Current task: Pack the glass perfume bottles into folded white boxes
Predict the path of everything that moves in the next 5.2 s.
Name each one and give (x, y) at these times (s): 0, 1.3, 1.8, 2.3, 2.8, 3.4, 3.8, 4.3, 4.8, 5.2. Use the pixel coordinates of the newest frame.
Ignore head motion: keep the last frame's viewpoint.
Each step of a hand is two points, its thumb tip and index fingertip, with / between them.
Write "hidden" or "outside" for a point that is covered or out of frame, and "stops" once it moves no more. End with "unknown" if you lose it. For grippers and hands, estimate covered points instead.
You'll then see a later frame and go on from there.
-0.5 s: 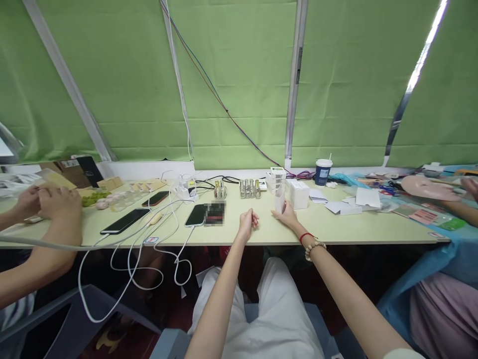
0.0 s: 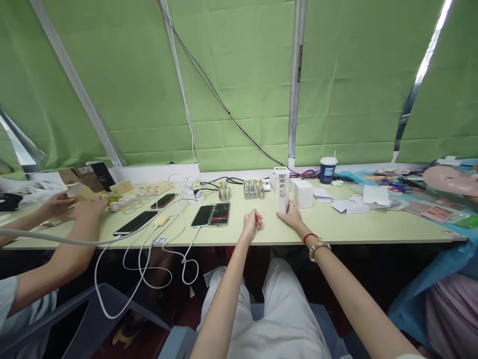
white perfume box with flower print: (281, 172) (281, 172) (281, 172) (281, 172) (281, 172) (281, 171) (279, 168) (269, 199) (275, 206) (271, 211)
left hand: (257, 209)/(261, 218) (258, 207)/(262, 218) (264, 211)/(267, 224) (271, 198)/(266, 204) (275, 185)/(278, 182) (284, 181)/(283, 179) (281, 178)/(283, 172) (260, 200)/(250, 190) (272, 213)/(265, 208) (268, 209)/(262, 212)

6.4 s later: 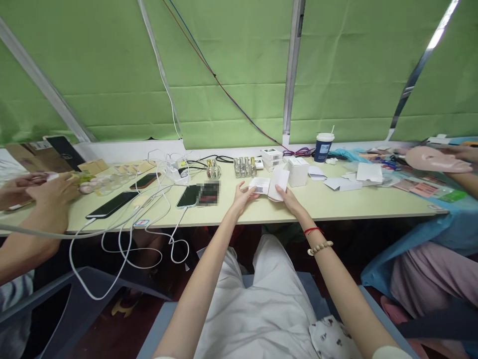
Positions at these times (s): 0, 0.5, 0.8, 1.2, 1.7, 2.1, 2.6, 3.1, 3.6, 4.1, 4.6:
white perfume box with flower print: (259, 186) (262, 187) (261, 189) (260, 190) (259, 191) (256, 187) (250, 181) (255, 178) (261, 179) (263, 180) (265, 183)
left hand: (255, 186)/(245, 181) (255, 183)/(256, 188) (253, 181)/(253, 189) (255, 185)/(245, 181) (252, 185)/(241, 180) (249, 187)/(239, 180) (246, 192)/(243, 183) (254, 186)/(251, 178) (255, 192)/(263, 185) (257, 193)/(263, 188) (260, 197)/(266, 192)
right hand: (275, 185)/(273, 182) (277, 185)/(273, 180) (275, 187)/(272, 181) (274, 187)/(271, 182) (268, 195)/(271, 185) (268, 195)/(276, 183) (273, 188)/(277, 183) (277, 185)/(276, 184) (275, 187)/(274, 182) (285, 181)/(279, 181) (278, 183)/(280, 183)

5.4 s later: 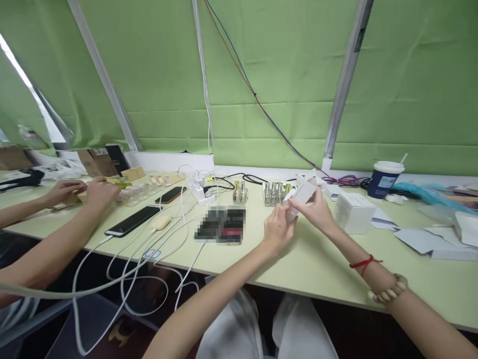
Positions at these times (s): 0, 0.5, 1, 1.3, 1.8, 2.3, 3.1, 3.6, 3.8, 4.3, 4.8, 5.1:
white perfume box with flower print: (291, 210) (291, 205) (296, 212) (301, 217) (302, 218) (296, 215) (297, 215) (296, 215) (295, 205) (290, 208) (286, 206) (279, 209)
left hand: (294, 217)/(290, 210) (295, 210)/(290, 202) (294, 213)/(288, 200) (296, 216)/(290, 200) (299, 219)/(295, 199) (288, 210)/(289, 196) (287, 204)/(289, 199) (285, 204)/(289, 201) (287, 203)/(278, 188) (296, 207)/(281, 194) (300, 213)/(282, 199) (276, 197)/(287, 204)
right hand: (290, 200)/(305, 191) (289, 197)/(302, 188) (301, 207)/(321, 187) (305, 208)/(324, 185) (310, 208)/(326, 185) (301, 211)/(306, 196) (297, 211)/(300, 200) (296, 213)/(301, 201) (296, 214)/(306, 193) (297, 215)/(306, 190) (295, 224)/(289, 212) (292, 225)/(285, 212)

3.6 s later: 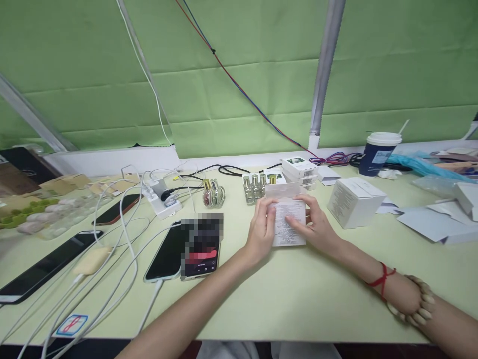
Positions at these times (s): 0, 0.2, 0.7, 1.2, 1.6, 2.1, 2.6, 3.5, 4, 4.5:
white perfume box with flower print: (288, 221) (285, 210) (279, 212) (274, 210) (264, 215) (271, 214) (289, 241) hidden hidden (299, 261)
gold-capped glass perfume bottle: (273, 181) (273, 181) (273, 181) (273, 181) (273, 181) (273, 181) (273, 181) (279, 187) (281, 186) (271, 180)
left hand: (273, 210)/(276, 203) (274, 209)/(261, 187) (286, 211)/(265, 193) (293, 220)/(267, 200) (259, 200)/(274, 205) (256, 196)/(277, 196) (281, 209)/(323, 243) unknown
right hand: (288, 219)/(292, 200) (287, 220)/(298, 190) (288, 221)/(297, 184) (288, 233)/(278, 218) (284, 237)/(273, 218) (291, 216)/(286, 210) (277, 201)/(279, 184) (268, 203)/(279, 181) (276, 188)/(278, 181) (272, 197)/(275, 177)

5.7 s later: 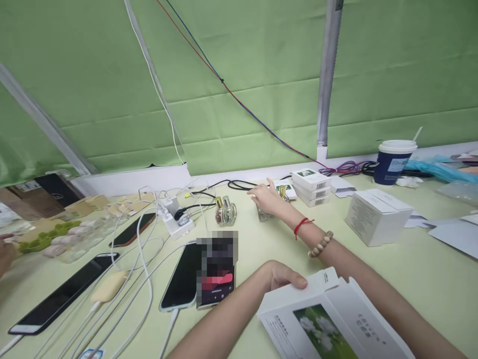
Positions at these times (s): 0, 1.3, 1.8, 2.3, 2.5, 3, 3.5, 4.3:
white perfume box with flower print: (329, 324) hidden (286, 237) (282, 218) (281, 221) (276, 212) (283, 219) (283, 220)
silver-capped glass perfume bottle: (262, 209) (271, 229) (314, 220) (326, 218) (314, 213) (298, 203) (281, 201) hidden
right hand: (251, 198)/(246, 198) (273, 232)/(262, 226) (315, 221)/(306, 211) (311, 210)/(314, 197) (321, 220)/(301, 205) (305, 209)/(284, 198) (291, 202)/(276, 198) (282, 220)/(275, 218)

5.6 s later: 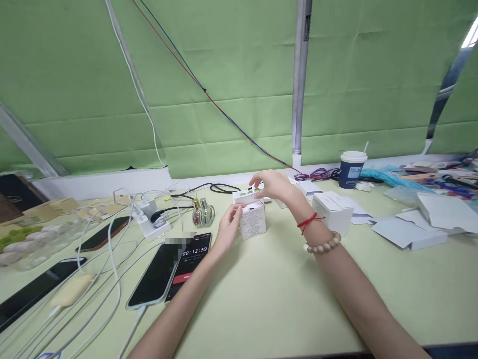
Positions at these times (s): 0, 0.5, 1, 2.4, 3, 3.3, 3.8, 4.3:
white perfume box with flower print: (252, 217) (253, 223) (255, 222) (258, 223) stops
left hand: (243, 206)/(247, 210) (240, 206)/(246, 212) (248, 218)/(247, 208) (262, 228)/(257, 212) (262, 229)/(251, 215) (264, 230)/(255, 216) stops
right hand: (257, 197)/(252, 187) (255, 216)/(251, 210) (262, 216)/(251, 196) (263, 221)/(251, 205) (243, 214)/(249, 222) unknown

